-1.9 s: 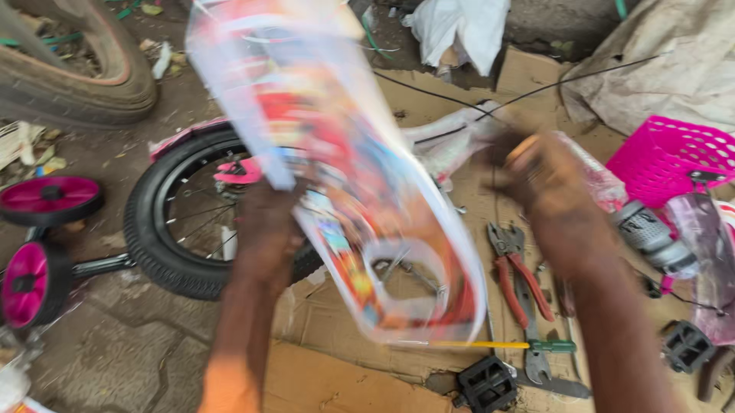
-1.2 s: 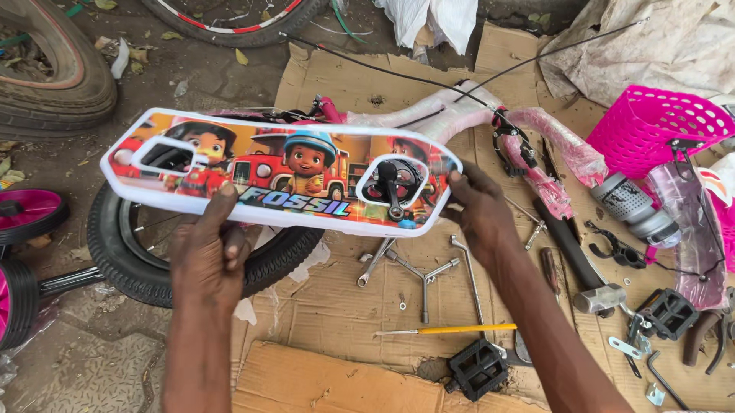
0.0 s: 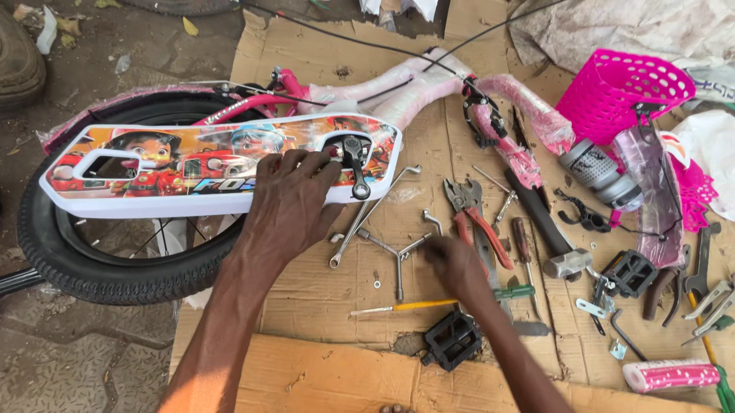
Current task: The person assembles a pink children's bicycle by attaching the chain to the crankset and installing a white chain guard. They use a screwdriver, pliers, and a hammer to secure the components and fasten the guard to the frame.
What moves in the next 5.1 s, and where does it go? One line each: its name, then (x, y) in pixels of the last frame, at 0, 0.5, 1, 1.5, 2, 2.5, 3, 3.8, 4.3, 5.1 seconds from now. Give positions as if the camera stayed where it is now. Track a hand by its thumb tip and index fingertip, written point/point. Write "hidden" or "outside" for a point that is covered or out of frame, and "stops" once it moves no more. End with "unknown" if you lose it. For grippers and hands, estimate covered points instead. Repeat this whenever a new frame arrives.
left hand: (337, 206)/(336, 165) (338, 212)/(339, 173) (338, 209)/(339, 172) (341, 208)/(339, 171) (343, 210)/(340, 176) (340, 208)/(338, 171) (341, 207)/(340, 169) (340, 202)/(338, 165) (349, 208)/(335, 166) (351, 208)/(343, 177)
right hand: (424, 250)/(422, 245) (405, 264)/(410, 256) (382, 256)/(383, 251) (391, 271)/(389, 264) (375, 285)/(382, 275) (377, 274)/(379, 264) (372, 228)/(370, 223) (364, 205)/(366, 197) stops

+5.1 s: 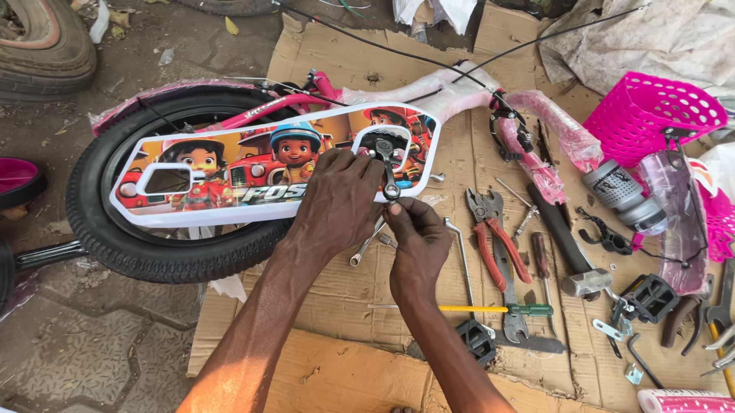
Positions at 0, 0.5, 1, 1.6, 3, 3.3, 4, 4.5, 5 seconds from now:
white chain guard with cartoon print: (273, 168) (268, 177) (271, 169) (267, 170) (299, 166) (292, 170) (287, 166) stops

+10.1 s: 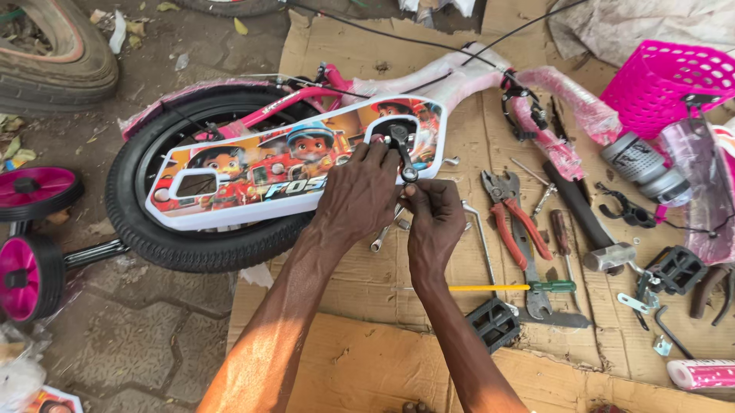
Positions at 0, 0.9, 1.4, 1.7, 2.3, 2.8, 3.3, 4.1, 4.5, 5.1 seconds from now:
long yellow screwdriver with green handle: (485, 288) (485, 288) (485, 288) (493, 299) (493, 297) (467, 308) (462, 307) (456, 309) (458, 309) (462, 306)
right hand: (413, 186)/(416, 191) (411, 192)/(412, 187) (514, 294)/(512, 280) (531, 304)/(534, 305) (509, 380)/(526, 341) (487, 373)/(496, 341) (492, 369)/(475, 352) (467, 379)/(473, 344) (468, 377)/(470, 349) (479, 376)/(493, 352)

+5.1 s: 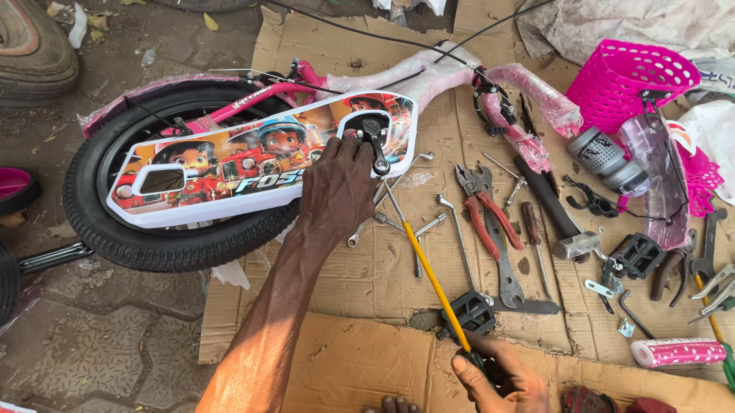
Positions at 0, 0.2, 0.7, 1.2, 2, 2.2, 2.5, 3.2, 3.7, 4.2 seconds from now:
white chain guard with cartoon print: (262, 162) (263, 160) (262, 163) (263, 163) (275, 146) (281, 159) (294, 133) (283, 136) (273, 147) (252, 155)
long yellow screwdriver with green handle: (441, 294) (441, 295) (428, 296) (427, 297) (436, 275) (433, 279) (425, 290) (411, 308) (395, 290) (395, 290)
left hand: (374, 183)/(365, 155) (373, 187)/(365, 156) (373, 184)/(363, 155) (372, 186)/(363, 155) (311, 150)/(303, 123) (209, 152)/(162, 137) (137, 111)/(116, 98) (162, 100)/(130, 114) (162, 104)/(122, 138) (136, 125)/(87, 151)
right hand: (460, 363)/(472, 339) (454, 357)/(464, 336) (461, 353)/(442, 347) (460, 360)/(446, 337) (439, 328)/(433, 317) unknown

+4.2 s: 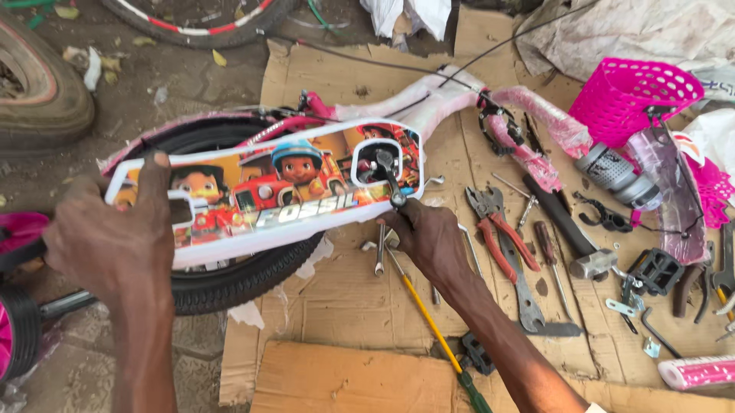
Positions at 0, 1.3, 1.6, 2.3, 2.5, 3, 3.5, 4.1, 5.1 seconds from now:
white chain guard with cartoon print: (270, 193) (293, 177) (305, 166) (306, 158) (308, 155) (309, 186) (314, 169) (319, 168) (309, 169)
pink children's bicycle: (335, 115) (332, 117) (319, 110) (321, 113) (322, 112) (322, 126) (323, 116) (324, 112) (342, 115)
left hand: (159, 173)/(112, 199) (191, 144)/(162, 170) (106, 136)/(134, 139) (134, 129)/(163, 143) (133, 126)/(165, 147) (169, 152)/(172, 160) (186, 143)/(183, 135) (189, 153)/(181, 165) (408, 230)/(391, 136)
right hand: (386, 217)/(400, 218) (397, 224)/(398, 226) (441, 181)/(444, 177) (430, 175)/(418, 180) (433, 177)/(423, 181) (427, 172)/(421, 174) (433, 172)/(425, 175) (432, 170)/(424, 169) (462, 391)/(461, 380)

